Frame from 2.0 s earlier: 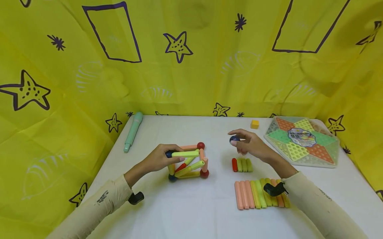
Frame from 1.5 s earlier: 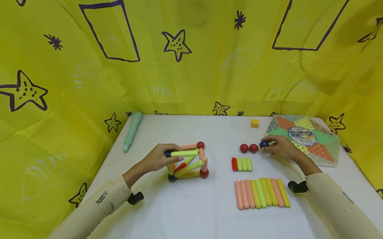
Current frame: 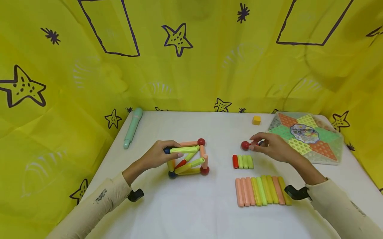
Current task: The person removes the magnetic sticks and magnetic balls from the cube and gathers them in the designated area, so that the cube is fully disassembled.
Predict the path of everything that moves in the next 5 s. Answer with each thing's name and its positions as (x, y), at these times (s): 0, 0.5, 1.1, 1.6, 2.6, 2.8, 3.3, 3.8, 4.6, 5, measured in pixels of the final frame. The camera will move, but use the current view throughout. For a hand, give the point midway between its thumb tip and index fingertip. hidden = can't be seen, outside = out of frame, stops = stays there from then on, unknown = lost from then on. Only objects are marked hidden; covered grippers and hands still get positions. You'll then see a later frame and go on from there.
long pink magnetic stick: (205, 161) (206, 162) (207, 160) (236, 154) (293, 193) (287, 188) stops
short green magnetic stick: (198, 162) (198, 162) (198, 162) (198, 162) (198, 162) (198, 162) (198, 162) (198, 162) (198, 159) (201, 154)
right hand: (254, 145) (208, 169) (209, 167) (238, 150) (288, 180) (290, 179) (270, 169) (205, 166) (195, 164) (199, 159)

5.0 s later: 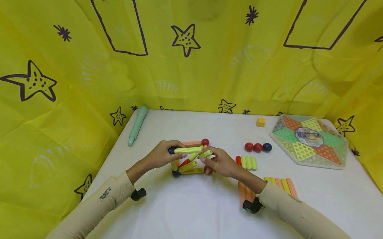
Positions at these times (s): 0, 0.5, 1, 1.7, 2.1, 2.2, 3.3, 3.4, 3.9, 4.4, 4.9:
short green magnetic stick: (205, 154) (236, 156) (264, 162) (259, 163) stops
long green magnetic stick: (188, 150) (188, 150) (188, 150) (188, 150) (188, 150) (188, 150) (187, 150) (189, 149) (190, 151) (187, 150) (215, 146)
left hand: (189, 154) (189, 154) (189, 153) (189, 153) (190, 154) (190, 154) (188, 154) (185, 152) (179, 153) stops
right hand: (203, 158) (236, 156) (262, 163) (259, 166) (259, 166) (259, 166) (193, 152) (195, 152) (190, 153) (181, 155) (212, 145)

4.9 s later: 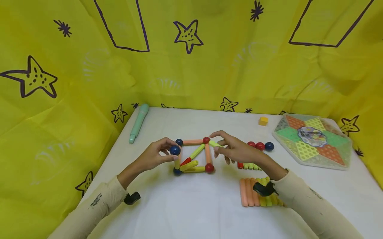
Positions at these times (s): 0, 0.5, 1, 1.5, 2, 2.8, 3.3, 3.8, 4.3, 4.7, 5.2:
long green magnetic stick: (217, 145) (300, 173) (305, 191) stops
long yellow magnetic stick: (189, 166) (189, 166) (189, 166) (189, 166) (189, 166) (184, 167) (186, 166) (197, 163) (274, 166) (309, 180) (311, 195)
right hand: (215, 144) (292, 164) (300, 179) (303, 175) (224, 164) (185, 169) (186, 172) (194, 167) (268, 158) (309, 177) (310, 183)

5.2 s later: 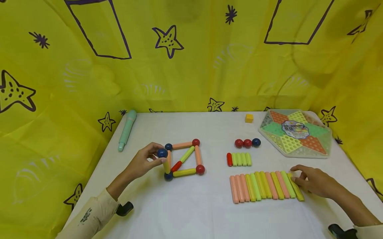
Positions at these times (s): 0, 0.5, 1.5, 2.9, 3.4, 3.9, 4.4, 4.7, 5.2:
blue magnetic ball: (162, 153) (162, 153) (163, 152) (196, 139) (264, 137) (265, 142) stops
left hand: (167, 155) (168, 155) (173, 168) (172, 173) (173, 174) (172, 175) (172, 174) (172, 174) (167, 171)
right hand: (295, 175) (292, 174) (208, 150) (197, 141) (265, 138) (266, 142) (266, 142) (266, 140) (267, 138)

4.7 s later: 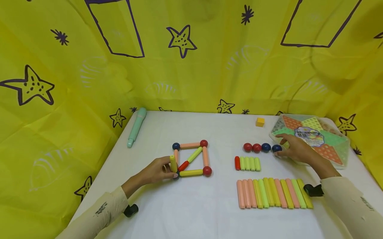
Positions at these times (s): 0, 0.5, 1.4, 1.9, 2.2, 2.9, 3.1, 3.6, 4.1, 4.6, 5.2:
long yellow magnetic stick: (174, 164) (174, 164) (174, 164) (172, 163) (172, 160) (283, 163) (307, 176) (314, 192) (311, 193) stops
left hand: (179, 174) (174, 171) (183, 146) (185, 147) (185, 147) (185, 145) (185, 144) (185, 142) (176, 144) (179, 164) (181, 166)
right hand: (278, 145) (279, 143) (185, 168) (174, 170) (175, 167) (282, 160) (305, 170) (311, 184) (316, 185) (301, 173) (211, 169)

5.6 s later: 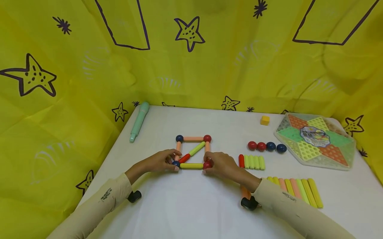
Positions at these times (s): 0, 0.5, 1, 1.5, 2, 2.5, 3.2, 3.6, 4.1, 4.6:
red magnetic ball: (208, 165) (208, 164) (208, 165) (211, 165) (242, 136) (241, 140) (244, 143) stops
right hand: (207, 168) (208, 168) (208, 168) (212, 168) (243, 139) (243, 141) (244, 145) (242, 132) (211, 142) (212, 142)

